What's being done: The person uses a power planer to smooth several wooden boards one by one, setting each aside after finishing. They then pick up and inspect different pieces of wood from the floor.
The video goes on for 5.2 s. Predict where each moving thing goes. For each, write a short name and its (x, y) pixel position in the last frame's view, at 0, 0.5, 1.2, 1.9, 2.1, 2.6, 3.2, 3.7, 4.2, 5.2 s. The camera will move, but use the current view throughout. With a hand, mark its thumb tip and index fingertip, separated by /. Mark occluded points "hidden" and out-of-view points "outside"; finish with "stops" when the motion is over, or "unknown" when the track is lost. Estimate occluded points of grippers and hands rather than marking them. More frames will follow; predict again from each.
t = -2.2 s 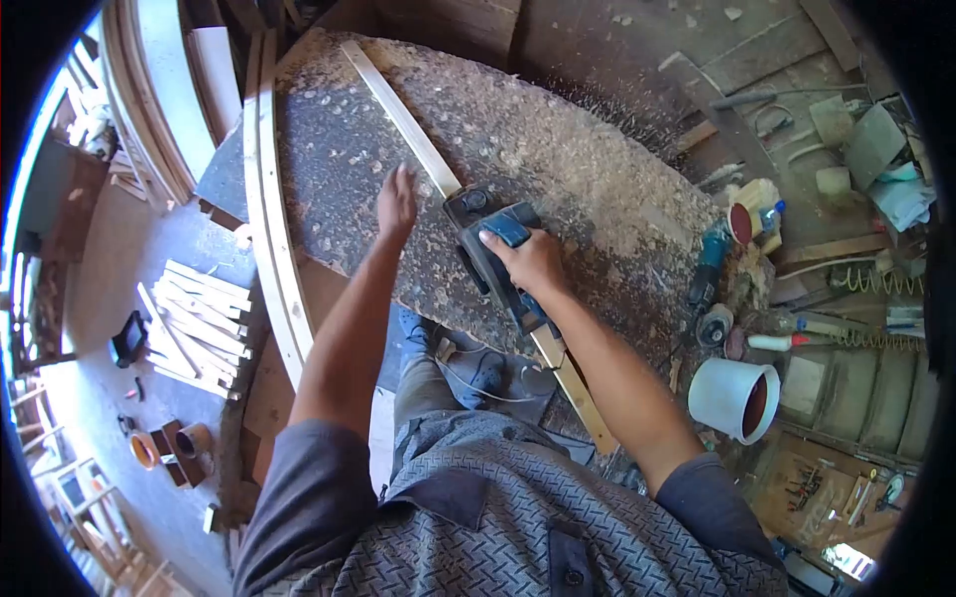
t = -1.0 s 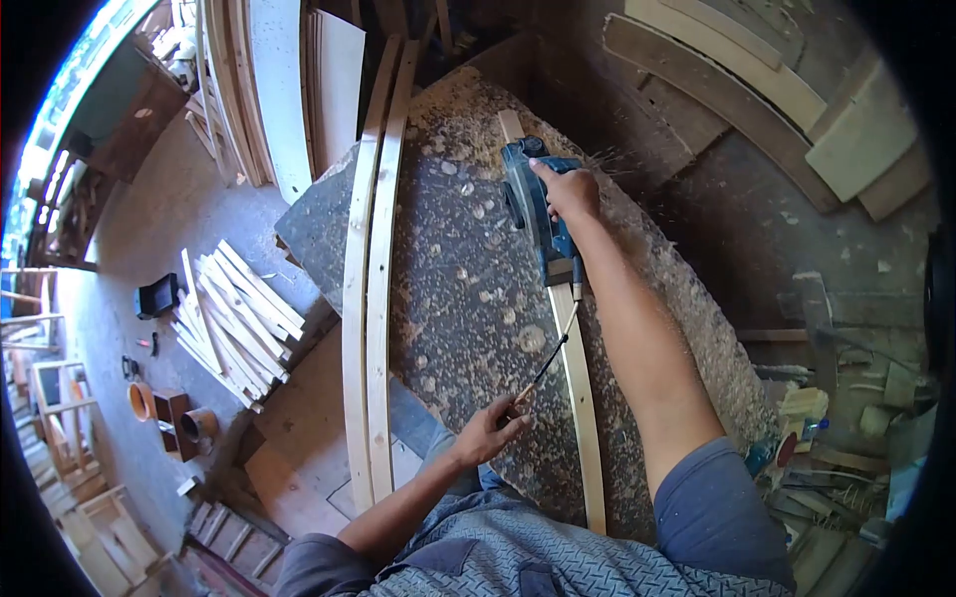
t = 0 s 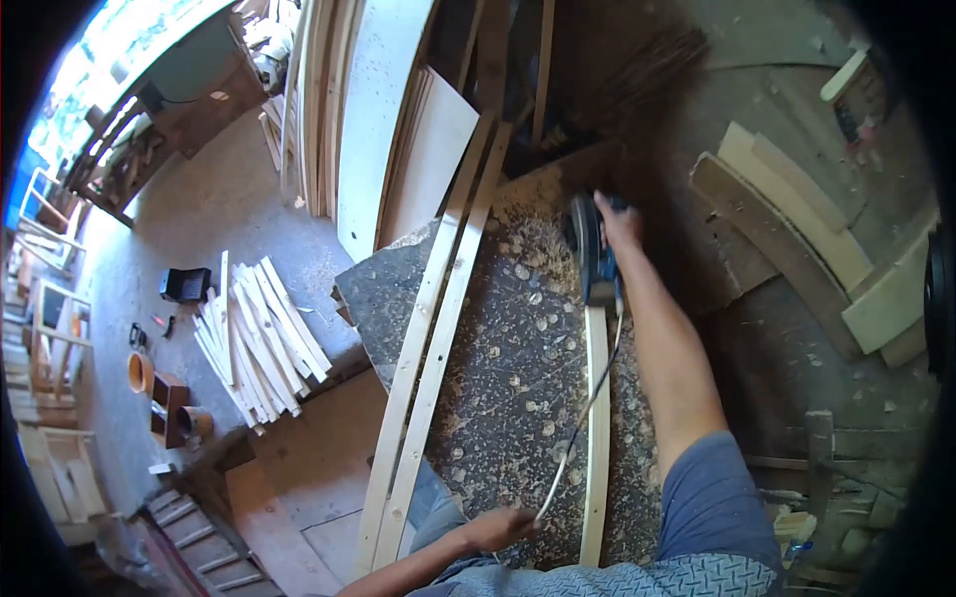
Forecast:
blue electric power planer: (595, 248) outside outside outside outside outside (621, 573) (625, 497) (618, 406) (607, 514)
long pale wooden strip: (597, 366) (598, 479) (605, 529) (607, 506) (616, 524) (630, 547) outside outside (613, 493) (586, 557)
planer power cord: (583, 418) hidden hidden hidden hidden hidden hidden (592, 581) (575, 511) (575, 511)
left hand: (539, 526)/(529, 530) outside/(611, 596) (606, 542)/(621, 535) (598, 480)/(607, 437) (602, 490)/(608, 446) (606, 491)/(603, 453) (575, 470)/(571, 464) outside (589, 556)/(610, 543) outside
right hand: (595, 193)/(606, 221) outside outside outside outside outside (620, 552)/(621, 552) (625, 442)/(625, 475) (618, 347)/(621, 387) (610, 488)/(609, 503)

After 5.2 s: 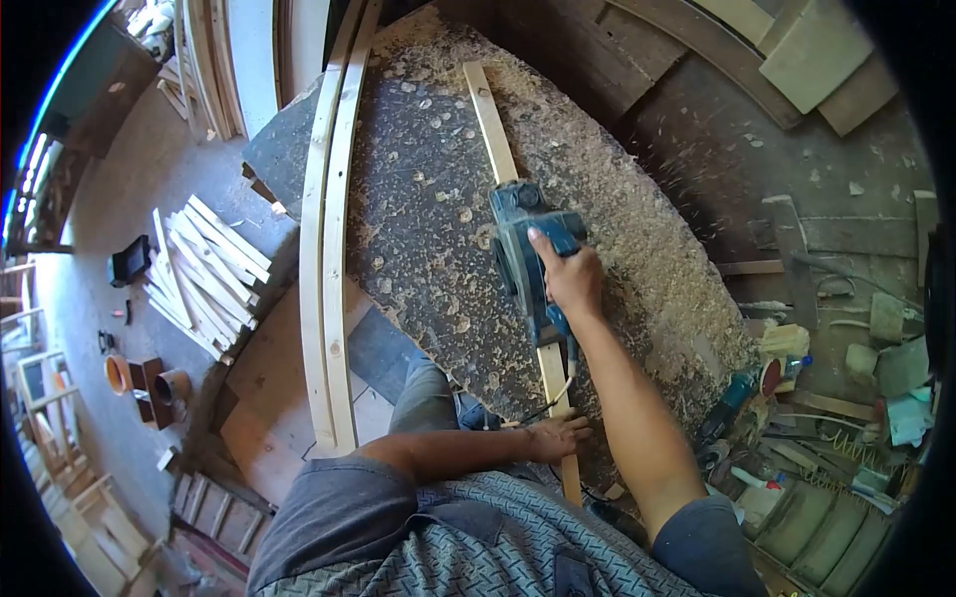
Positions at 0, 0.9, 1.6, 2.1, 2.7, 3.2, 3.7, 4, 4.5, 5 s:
blue electric power planer: (533, 257) (477, 84) (457, 48) (559, 203) (663, 539) (694, 427) stops
long pale wooden strip: (547, 351) (515, 206) (508, 176) (495, 209) (552, 354) (449, 432) (433, 204) (535, 163) (482, 136) (472, 164)
pair of long pale wooden strips: (323, 231) (323, 231) (323, 231) (323, 231) (323, 231) (323, 231) (323, 231) (325, 214) (311, 256) (312, 131)
left hand: (558, 459)/(579, 451) (553, 413)/(581, 380) (571, 396)/(595, 375) (442, 284)/(452, 279) (554, 315)/(539, 324) (452, 423)/(474, 399) (430, 427)/(432, 335) (351, 357)/(291, 329) (337, 432)/(302, 400) (376, 527)/(308, 473)
right hand: (533, 235)/(545, 265) (474, 49)/(493, 84) (449, 13)/(468, 34) (585, 192)/(595, 233) (674, 544)/(667, 546) (716, 408)/(708, 411) (501, 439)/(513, 421) (525, 426)/(529, 426) (475, 330)/(473, 332) (436, 402)/(405, 312)

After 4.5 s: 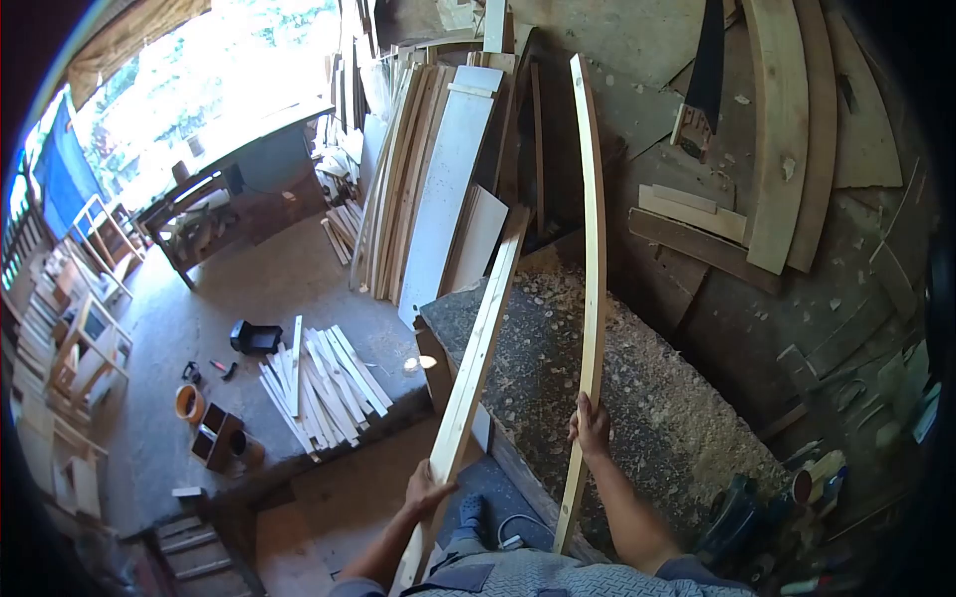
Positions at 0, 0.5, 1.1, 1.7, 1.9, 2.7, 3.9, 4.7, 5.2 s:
long pale wooden strip: (595, 306) (596, 285) hidden hidden hidden (287, 397) hidden hidden (261, 381)
pair of long pale wooden strips: (469, 381) (524, 291) (657, 335) (444, 274) (370, 291) (291, 426) (236, 420) (267, 414) (252, 394)
left hand: (456, 485)/(432, 463) (501, 498)/(472, 450) (547, 534)/(517, 467) (351, 458)/(322, 407) (298, 456)/(277, 417) (260, 447)/(264, 451) (186, 420)/(194, 427) (253, 417)/(244, 423) (252, 412)/(236, 408)
right hand: (583, 393)/(578, 406) (596, 317)/(580, 328) (682, 422)/(610, 336) (322, 314)/(315, 297) (262, 316)/(259, 315) (244, 396)/(254, 411) (183, 388)/(195, 396) (318, 419)/(336, 418) (374, 397)/(384, 400)

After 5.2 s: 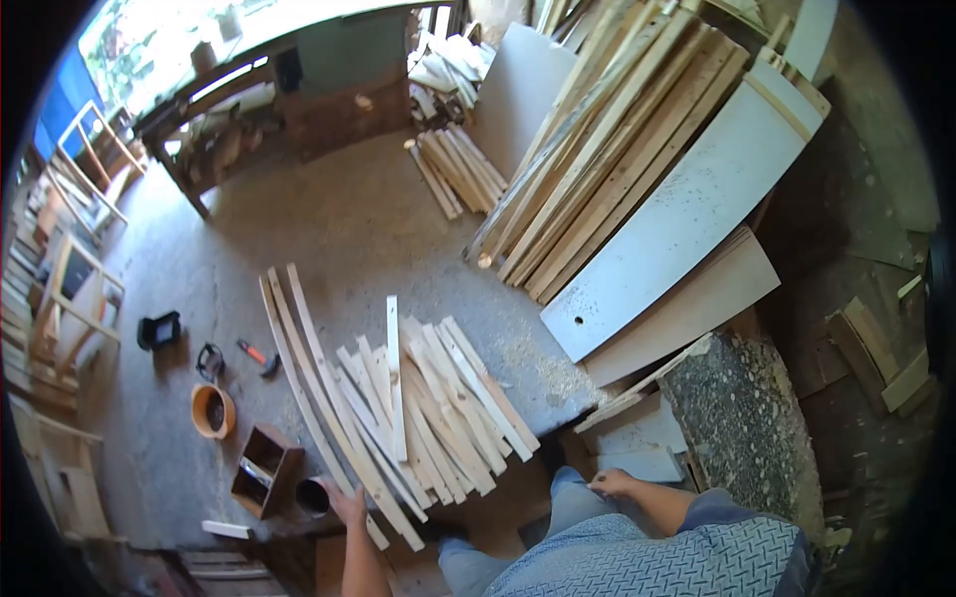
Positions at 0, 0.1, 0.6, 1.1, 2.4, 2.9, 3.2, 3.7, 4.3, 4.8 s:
bundle of rough wooden boards: (642, 176) (642, 176) (642, 176) (644, 136) hidden (586, 109) (726, 81) (595, 315) (748, 413) (727, 488)
left hand: (363, 492)/(329, 482) (406, 518)/(375, 508) unknown
right hand: (589, 489)/(595, 487) (594, 423)/(596, 422) (684, 114)/(708, 112) (691, 87)/(702, 106) unknown

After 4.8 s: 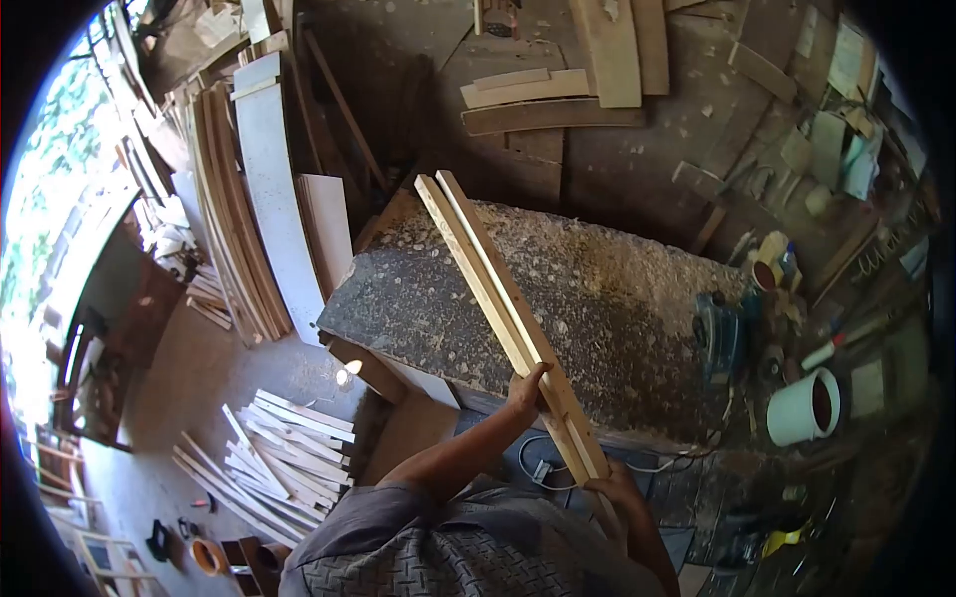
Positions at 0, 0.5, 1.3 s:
bundle of rough wooden boards: (518, 336) (507, 281) (493, 270)
left hand: (548, 363)/(541, 363) (516, 281)/(508, 300) (477, 260)/(462, 272)
right hand: (584, 485)/(591, 458) (578, 382)/(593, 361) (583, 396)/(599, 380)

